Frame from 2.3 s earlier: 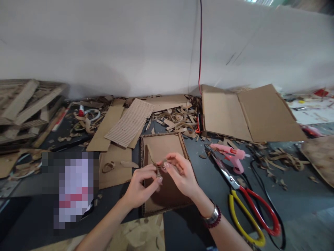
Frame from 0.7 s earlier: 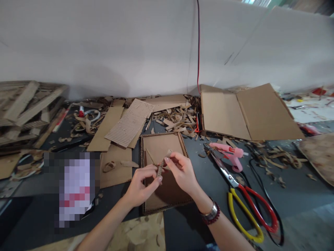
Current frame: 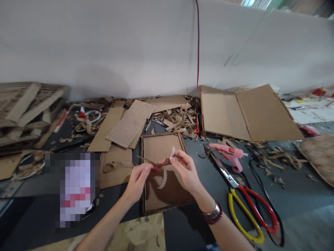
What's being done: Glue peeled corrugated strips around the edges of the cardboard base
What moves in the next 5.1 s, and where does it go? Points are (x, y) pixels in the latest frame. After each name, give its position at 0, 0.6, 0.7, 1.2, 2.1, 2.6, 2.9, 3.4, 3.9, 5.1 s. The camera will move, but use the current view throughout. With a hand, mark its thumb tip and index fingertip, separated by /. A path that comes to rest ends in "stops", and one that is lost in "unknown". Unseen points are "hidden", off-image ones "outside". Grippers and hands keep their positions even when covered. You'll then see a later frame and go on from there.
narrow corrugated cardboard strip: (158, 165) (158, 164) (157, 165) (162, 154) (145, 152) (142, 156) (140, 157) (140, 152) (142, 150) (162, 163)
left hand: (152, 166)/(160, 173) (154, 167)/(156, 164) (154, 169)/(157, 164) (156, 167)/(156, 172) (154, 163)/(154, 165) (153, 162)/(154, 163) (156, 165)/(155, 165) (154, 162)/(156, 163) (155, 165)/(156, 164) (149, 164)/(148, 158)
right hand: (170, 158)/(169, 161) (175, 161)/(171, 156) (164, 172)/(159, 164) (162, 168)/(154, 168) (161, 169)/(156, 161) (160, 168)/(156, 164) (161, 168)/(157, 169) (160, 168)/(154, 169) (158, 170)/(153, 172) (166, 166)/(161, 165)

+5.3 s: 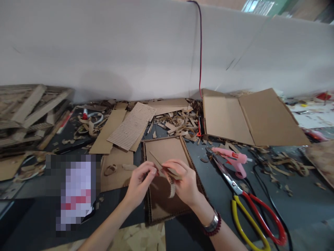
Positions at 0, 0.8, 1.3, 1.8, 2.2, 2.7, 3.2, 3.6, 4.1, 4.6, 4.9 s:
narrow corrugated cardboard strip: (165, 172) (146, 160) (148, 160) (147, 159) (150, 161) (153, 163) (148, 166) (151, 164) (147, 162) (148, 158) (147, 162)
curled brown paper peeling: hidden hidden hidden hidden hidden hidden hidden (173, 160) (181, 153) stops
left hand: (155, 168)/(155, 177) (156, 166)/(154, 169) (158, 168)/(157, 170) (158, 167)/(156, 170) (160, 170)/(157, 171) (160, 170)/(156, 171) (159, 169)/(160, 168) (155, 164)/(155, 164) (157, 165)/(155, 164) (159, 167)/(157, 169) (160, 167)/(157, 168)
right hand: (167, 173)/(160, 167) (160, 172)/(157, 173) (162, 173)/(158, 176) (162, 172)/(157, 174) (162, 171)/(158, 176) (162, 173)/(159, 180) (164, 169)/(163, 175) (178, 156)/(177, 160) (162, 172)/(159, 168) (163, 173)/(157, 173) (166, 168)/(162, 169)

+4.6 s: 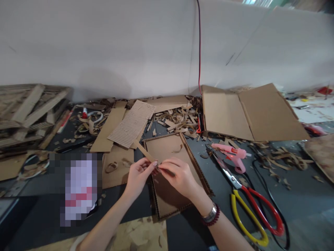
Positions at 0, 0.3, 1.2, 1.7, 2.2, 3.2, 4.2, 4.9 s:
narrow corrugated cardboard strip: (148, 155) (147, 159) (165, 177) (169, 179) (159, 183) (162, 162) (166, 162) (167, 162)
left hand: (159, 163)/(157, 166) (160, 164)/(157, 164) (167, 184)/(162, 192) (169, 186)/(167, 198) (171, 167)/(172, 168) (164, 165)/(166, 173) (163, 166)/(170, 166) (162, 167)/(171, 161)
right hand: (163, 169)/(157, 169) (166, 164)/(162, 165) (163, 165)/(164, 156) (170, 160)/(170, 160) (172, 156)/(170, 154) (171, 159)/(169, 158) (170, 160)/(170, 171) (169, 160)/(170, 172)

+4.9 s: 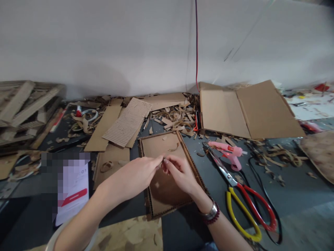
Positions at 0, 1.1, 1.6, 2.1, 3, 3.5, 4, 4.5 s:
narrow corrugated cardboard strip: (162, 161) hidden (158, 157) (157, 141) (145, 159) stops
left hand: (156, 167)/(166, 160) (153, 170)/(164, 161) (155, 158)/(155, 170) (161, 161)/(163, 162) (155, 169)/(153, 173) (155, 171)/(153, 175) (156, 171)/(154, 177) (156, 172)/(155, 178)
right hand: (164, 160)/(164, 171) (163, 159)/(164, 172) (164, 163)/(160, 152) (171, 156)/(169, 151) (159, 180)/(156, 187) (158, 181)/(157, 190) (157, 181)/(158, 194) (156, 182)/(156, 195)

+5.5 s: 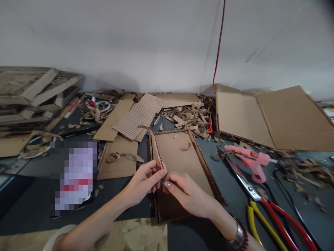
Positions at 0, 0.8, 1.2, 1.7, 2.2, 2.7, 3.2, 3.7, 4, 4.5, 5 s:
narrow corrugated cardboard strip: (157, 150) (157, 151) (156, 149) (158, 150) (159, 151) (166, 153) (171, 156) (172, 156) (172, 156) (169, 155) (172, 157)
left hand: (168, 169)/(165, 175) (166, 167)/(164, 174) (167, 168)/(165, 174) (167, 168)/(165, 175) (168, 169)/(164, 177) (168, 171)/(160, 175) (164, 178)/(165, 184) (164, 180)/(162, 189) stops
right hand: (164, 182)/(160, 194) (165, 181)/(167, 195) (166, 182)/(169, 195) (168, 184)/(171, 197) (167, 187)/(169, 197) (167, 184)/(171, 196) (171, 177)/(175, 189) (170, 180)/(172, 192) (170, 183)/(170, 193) (170, 185)/(168, 195) (171, 182)/(172, 191)

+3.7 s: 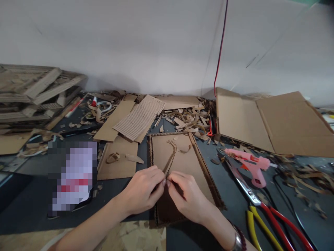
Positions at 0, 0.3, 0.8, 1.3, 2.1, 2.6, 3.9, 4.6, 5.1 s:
narrow corrugated cardboard strip: (172, 158) (172, 158) (169, 156) (172, 158) (172, 157) (171, 157) (166, 158) stops

